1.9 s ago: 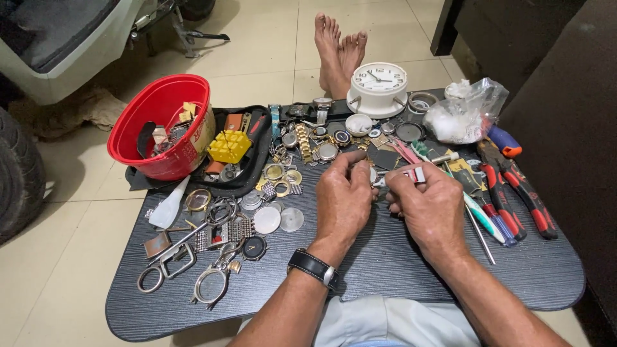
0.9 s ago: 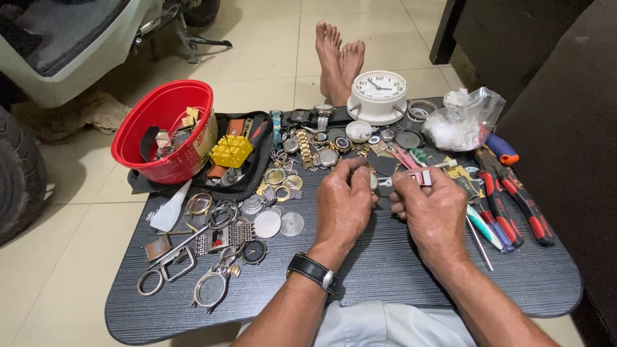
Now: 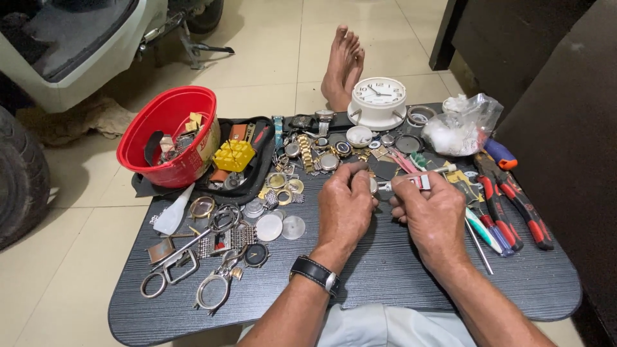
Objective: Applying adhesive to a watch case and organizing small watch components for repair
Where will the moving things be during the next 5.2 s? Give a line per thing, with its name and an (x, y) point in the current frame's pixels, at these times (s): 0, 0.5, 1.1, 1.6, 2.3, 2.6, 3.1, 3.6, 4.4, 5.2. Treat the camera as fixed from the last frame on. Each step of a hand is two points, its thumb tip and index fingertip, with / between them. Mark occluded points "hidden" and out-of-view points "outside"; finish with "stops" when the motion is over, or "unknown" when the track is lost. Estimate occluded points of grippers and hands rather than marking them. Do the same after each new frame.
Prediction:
left hand: (361, 175)/(366, 167) (363, 178)/(369, 170) (365, 178)/(375, 172) (368, 180)/(378, 175) (361, 177)/(368, 170) (362, 178)/(367, 170) (363, 177)/(366, 168) (376, 183)/(368, 169) (365, 180)/(368, 167) (366, 180)/(368, 166)

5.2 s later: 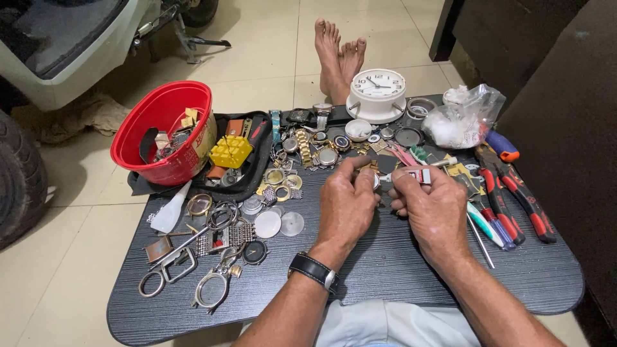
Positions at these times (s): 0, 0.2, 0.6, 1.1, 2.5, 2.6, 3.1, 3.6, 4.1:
right hand: (397, 175)/(398, 173) (397, 176)/(398, 176) (390, 181)/(392, 179) (394, 177)/(395, 176) (398, 174)/(400, 173) (399, 174)/(401, 173) (394, 180)/(395, 179) (389, 184)/(389, 181) (398, 173)/(400, 172)

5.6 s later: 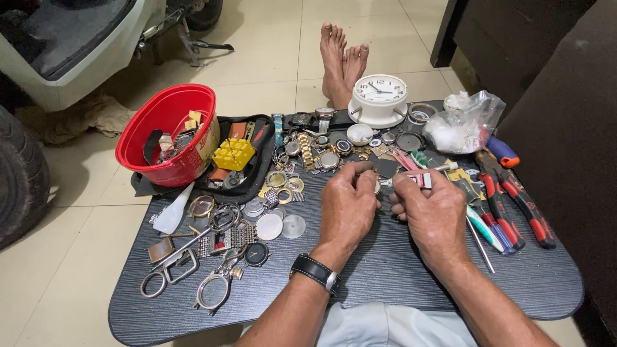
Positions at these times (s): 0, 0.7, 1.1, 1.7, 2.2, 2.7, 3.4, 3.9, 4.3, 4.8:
rose-gold watch: (376, 185) (377, 187) (378, 188) (363, 183) (362, 178) (357, 179) (350, 176) (324, 126) (311, 123) (311, 127)
left hand: (367, 176)/(371, 168) (368, 177)/(375, 171) (369, 177)/(377, 171) (376, 180)/(371, 166) (364, 183)/(361, 159) (365, 180)/(363, 165) (361, 165)/(359, 166) (323, 129)/(334, 135) (305, 114)/(311, 123) (304, 120)/(300, 124)
right hand: (398, 180)/(397, 179) (398, 179)/(401, 178) (398, 180)/(399, 180) (398, 180)/(398, 180) (401, 180)/(402, 178) stops

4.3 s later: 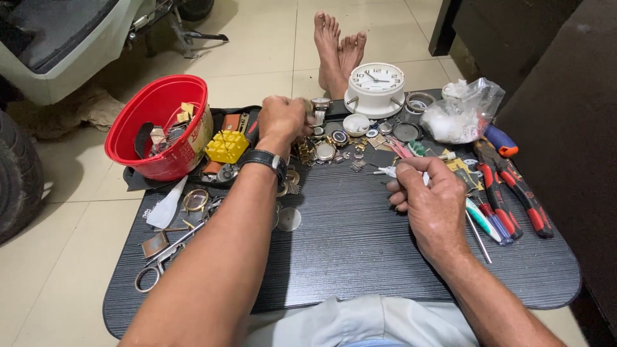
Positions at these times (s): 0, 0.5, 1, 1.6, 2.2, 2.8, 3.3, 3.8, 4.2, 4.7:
small white adhesive tube: (404, 173) (403, 171) (380, 165) (380, 159) stops
small gold watch dial: (292, 178) (292, 178) (292, 178) (292, 178) (292, 178) (292, 178) (290, 179) (301, 181) (306, 180) (306, 180)
left hand: (302, 105)/(308, 114) (300, 111)/(296, 115) (362, 177)/(364, 169) (350, 175)/(355, 167) (291, 174)/(290, 166) (281, 182)/(278, 178) (268, 179)/(259, 171) (273, 182)/(271, 175) (266, 182)/(269, 163) (266, 182)/(270, 159)
right hand: (404, 168)/(402, 165) (393, 171)/(404, 166) (401, 154)/(408, 153) (390, 175)/(387, 168) (383, 178)/(388, 181) (379, 183)/(379, 176) stops

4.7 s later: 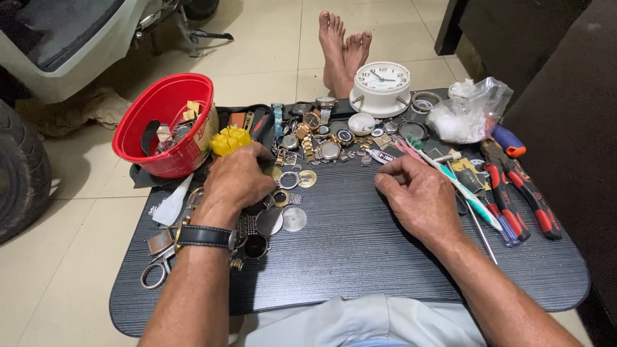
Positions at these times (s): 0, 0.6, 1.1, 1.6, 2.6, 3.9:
small white adhesive tube: (383, 157) (383, 157) (383, 157) (372, 164) hidden hidden
left hand: (269, 181)/(272, 159) (274, 191)/(275, 174) (276, 194)/(273, 175) (278, 194)/(275, 182) (385, 178)/(380, 159) (379, 170)/(383, 156)
right hand: (381, 184)/(383, 176) (383, 183)/(383, 176) (390, 189)/(384, 180) (383, 193)/(377, 165) (400, 165)/(389, 143) (393, 166)/(405, 168)

